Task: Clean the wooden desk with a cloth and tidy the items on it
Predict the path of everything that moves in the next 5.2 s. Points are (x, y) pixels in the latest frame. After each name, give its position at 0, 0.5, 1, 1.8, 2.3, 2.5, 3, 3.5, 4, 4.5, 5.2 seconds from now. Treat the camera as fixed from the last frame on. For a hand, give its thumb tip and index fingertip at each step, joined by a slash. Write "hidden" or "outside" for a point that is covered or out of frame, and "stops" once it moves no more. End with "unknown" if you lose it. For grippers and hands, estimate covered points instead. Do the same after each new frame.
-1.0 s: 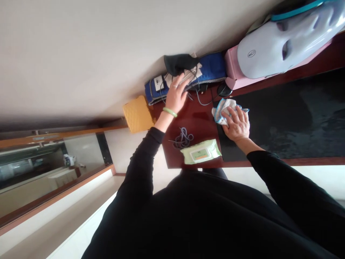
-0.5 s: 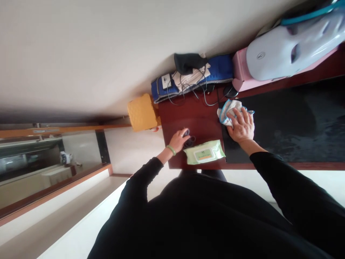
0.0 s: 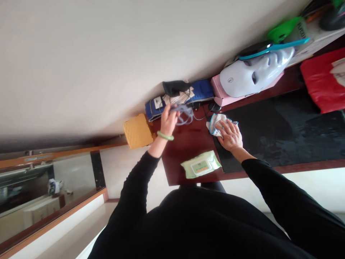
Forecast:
white cloth with blue trim: (219, 124) (220, 124) (219, 124) (219, 124) (221, 127) (197, 135) (165, 156) (168, 142) (170, 166) (202, 190) (263, 157)
coiled gray cable: (183, 114) (202, 80) stops
green wet wipes pack: (201, 165) (201, 165) (205, 162) (178, 89) stops
left hand: (177, 108)/(177, 108) (207, 125)/(206, 113) (199, 172)/(199, 153) (180, 108)/(171, 98) (164, 167)/(164, 164) (164, 169)/(162, 167) (162, 173)/(159, 169) (162, 182)/(162, 177) (161, 181)/(163, 175) (156, 184)/(159, 178) (165, 174)/(164, 171)
right hand: (217, 136)/(215, 126) (218, 136)/(215, 125) (217, 136)/(215, 126) (217, 136)/(214, 126) (218, 136)/(219, 125) (195, 144)/(194, 132) (165, 164)/(159, 158) (163, 144)/(163, 136) (173, 174)/(166, 168) (198, 178)/(196, 185) (268, 153)/(272, 140)

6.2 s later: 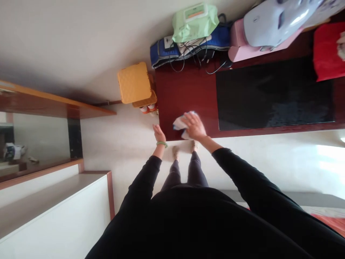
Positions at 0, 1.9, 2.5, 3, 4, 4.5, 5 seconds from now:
white cloth with blue trim: (185, 125) (229, 125) (242, 89) (223, 82) (204, 103) (191, 82) (171, 81)
left hand: (157, 124)/(153, 124) (160, 122)/(156, 121) (162, 122)/(155, 122) (162, 123)/(155, 123) stops
right hand: (187, 128)/(181, 119) (228, 134)/(225, 122) (232, 86)/(244, 77) (215, 84)/(219, 73) (198, 102)/(202, 89) (182, 85)/(188, 73) (163, 84)/(169, 73)

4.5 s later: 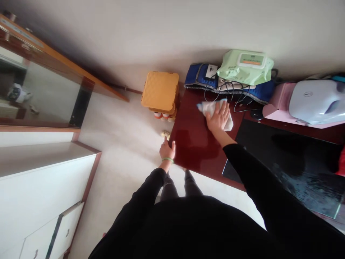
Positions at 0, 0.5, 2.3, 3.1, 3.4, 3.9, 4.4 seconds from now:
white cloth with blue trim: (216, 114) (197, 104) (230, 132) (229, 133) (229, 135) (200, 101) (195, 99)
left hand: (172, 141)/(165, 137) (172, 141)/(164, 137) (216, 99)/(219, 98) (172, 109)/(173, 106) (188, 117)/(180, 107) stops
right hand: (206, 113)/(217, 104) (188, 103)/(198, 95) (221, 128)/(225, 120) (220, 129)/(224, 120) (215, 136)/(220, 126) (190, 95)/(195, 87) (183, 99)/(186, 90)

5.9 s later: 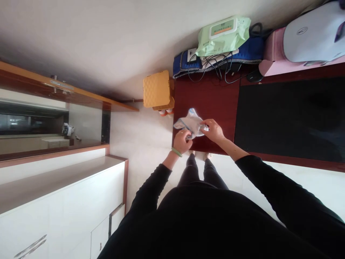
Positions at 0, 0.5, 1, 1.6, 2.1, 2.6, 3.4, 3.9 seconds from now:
white cloth with blue trim: (190, 123) (192, 127) (196, 109) (197, 122) (189, 90) (184, 109) (185, 84) (215, 100)
right hand: (202, 129)/(200, 123) (199, 128)/(200, 126) (216, 93)/(215, 94) (228, 139)/(231, 128) (227, 134)/(233, 123) (228, 135)/(234, 126) (249, 143)/(257, 137) (276, 140)/(280, 133)

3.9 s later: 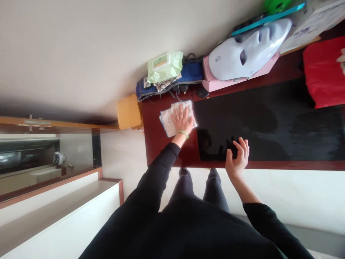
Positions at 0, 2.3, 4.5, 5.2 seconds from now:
white cloth with blue trim: (178, 118) (257, 140) (262, 148) (258, 89)
left hand: (191, 117)/(186, 106) (275, 154)/(267, 145) (263, 155)/(260, 142) (259, 94)/(255, 81)
right hand: (229, 150)/(233, 142) (259, 151)/(268, 136) (263, 153)/(269, 140) (250, 90)/(259, 76)

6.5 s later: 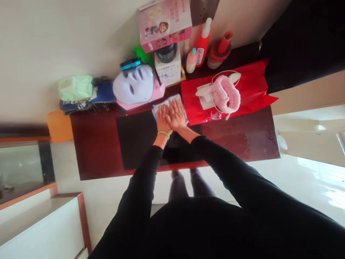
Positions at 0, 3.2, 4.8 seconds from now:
white cloth with blue trim: (169, 111) (190, 140) (228, 145)
red bag with pink headband: (225, 93) (225, 93) (221, 106)
left hand: (172, 117)/(167, 108) (181, 118)/(177, 114) (179, 123)/(174, 125)
right hand: (166, 115)/(169, 103) (176, 148)/(174, 139) unknown

